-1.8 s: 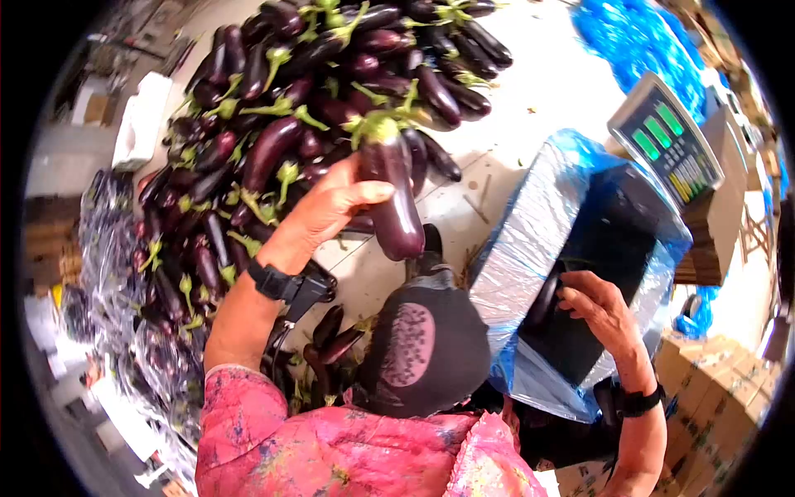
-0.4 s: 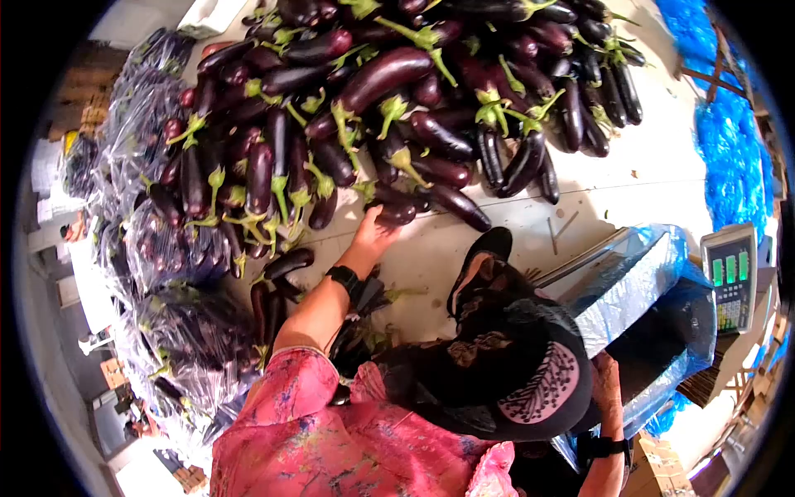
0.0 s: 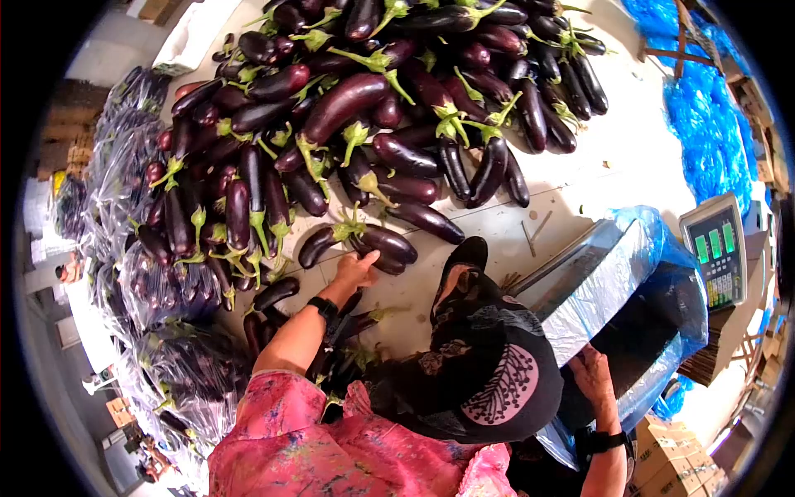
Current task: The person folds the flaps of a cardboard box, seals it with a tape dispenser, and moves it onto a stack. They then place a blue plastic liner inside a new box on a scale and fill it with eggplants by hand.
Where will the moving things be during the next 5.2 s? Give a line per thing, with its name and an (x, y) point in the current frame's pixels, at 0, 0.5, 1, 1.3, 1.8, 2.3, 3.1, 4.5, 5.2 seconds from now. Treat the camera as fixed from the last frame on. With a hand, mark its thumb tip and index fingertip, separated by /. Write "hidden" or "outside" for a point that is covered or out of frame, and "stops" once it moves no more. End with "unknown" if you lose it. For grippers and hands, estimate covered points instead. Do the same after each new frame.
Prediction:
glossy dark purple eggplant: (406, 155) (406, 155) (410, 171) (415, 178) (669, 316) (663, 345) hidden hidden hidden
long-stemmed dark eggplant: hidden hidden hidden hidden hidden hidden hidden (706, 343) (627, 318)
small dark eggplant: (389, 244) (393, 238) (399, 231) stops
left hand: (377, 255)/(375, 261) (443, 201)/(444, 183) (394, 181)/(390, 160) (376, 164)/(389, 161) (696, 300)/(674, 251) (679, 325)/(671, 291) (319, 407)/(312, 382) (698, 369)/(713, 326) (615, 318)/(641, 298)
right hand: (570, 358)/(574, 354) (573, 357)/(580, 352) (580, 357)/(586, 347) (598, 343)/(600, 334) (635, 388)/(692, 301) (670, 389)/(673, 321) (561, 330)/(557, 313) (687, 387)/(697, 350) (612, 421)/(628, 397)

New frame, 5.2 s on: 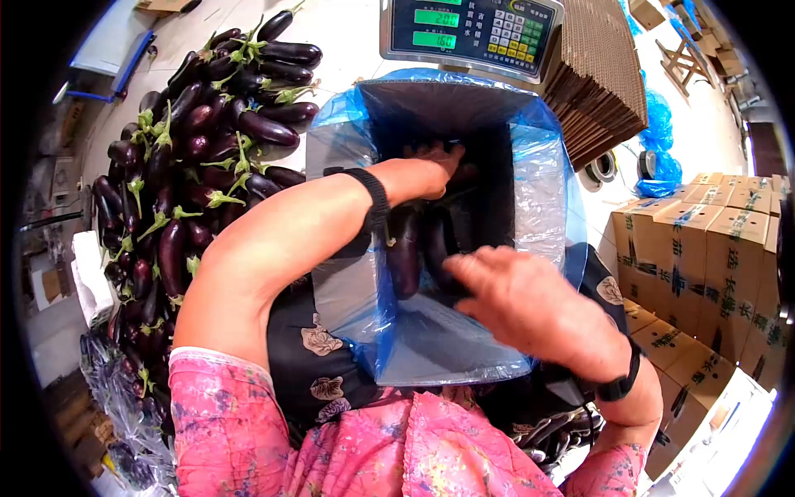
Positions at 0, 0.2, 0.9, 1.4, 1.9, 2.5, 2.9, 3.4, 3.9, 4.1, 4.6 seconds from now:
long-stemmed dark eggplant: (460, 174) (452, 172) (440, 178) hidden hidden hidden hidden hidden hidden hidden hidden
long dark eggplant with green stem: (182, 339) (182, 339) (182, 339) (182, 339) (182, 339) (182, 339) (178, 335) (165, 342) (146, 304) (170, 300) (456, 192)
left hand: (441, 189)/(457, 143) (420, 181)/(450, 155) (446, 188)/(457, 145) (215, 265)/(213, 256) (226, 309)/(224, 303) (212, 376)/(214, 376) (195, 347)/(182, 353) (167, 382)/(174, 355) (153, 403)/(158, 324) (167, 414)/(184, 307) (198, 264)/(219, 243)
right hand: (471, 306)/(460, 266) (456, 340)/(442, 319) (458, 346)/(447, 328) (394, 361)/(382, 321) (345, 321)/(344, 290) (297, 314)/(313, 285) (314, 318)/(327, 289) (296, 318)/(297, 290) (118, 405)/(118, 310) (119, 398)/(130, 290) (433, 178)/(449, 163)

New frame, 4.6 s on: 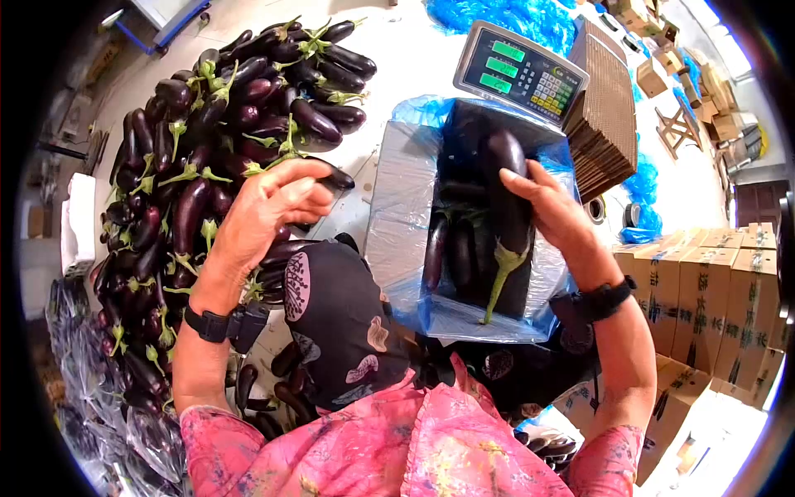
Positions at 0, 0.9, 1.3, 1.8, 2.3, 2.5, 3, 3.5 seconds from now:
thick dark eggplant with green stem: hidden (134, 363) (147, 346) (459, 226) hidden hidden hidden hidden
long dark eggplant with green stem: (138, 343) (138, 343) (138, 343) (138, 343) (138, 343) (138, 343) (137, 344) (168, 246)
left hand: (310, 179)/(325, 173) (142, 363)/(130, 377) (139, 361)/(145, 341) (406, 203)/(461, 152) (278, 258)/(278, 245) (264, 316)/(262, 307) (159, 348)/(147, 359) (155, 318)/(177, 297)
right hand: (501, 175)/(503, 172) (508, 210)/(507, 169) (502, 210)/(497, 175) (443, 204)/(433, 140) (453, 196)/(476, 159) (464, 197)/(467, 160) (460, 205)/(460, 175) (439, 175)/(444, 171)

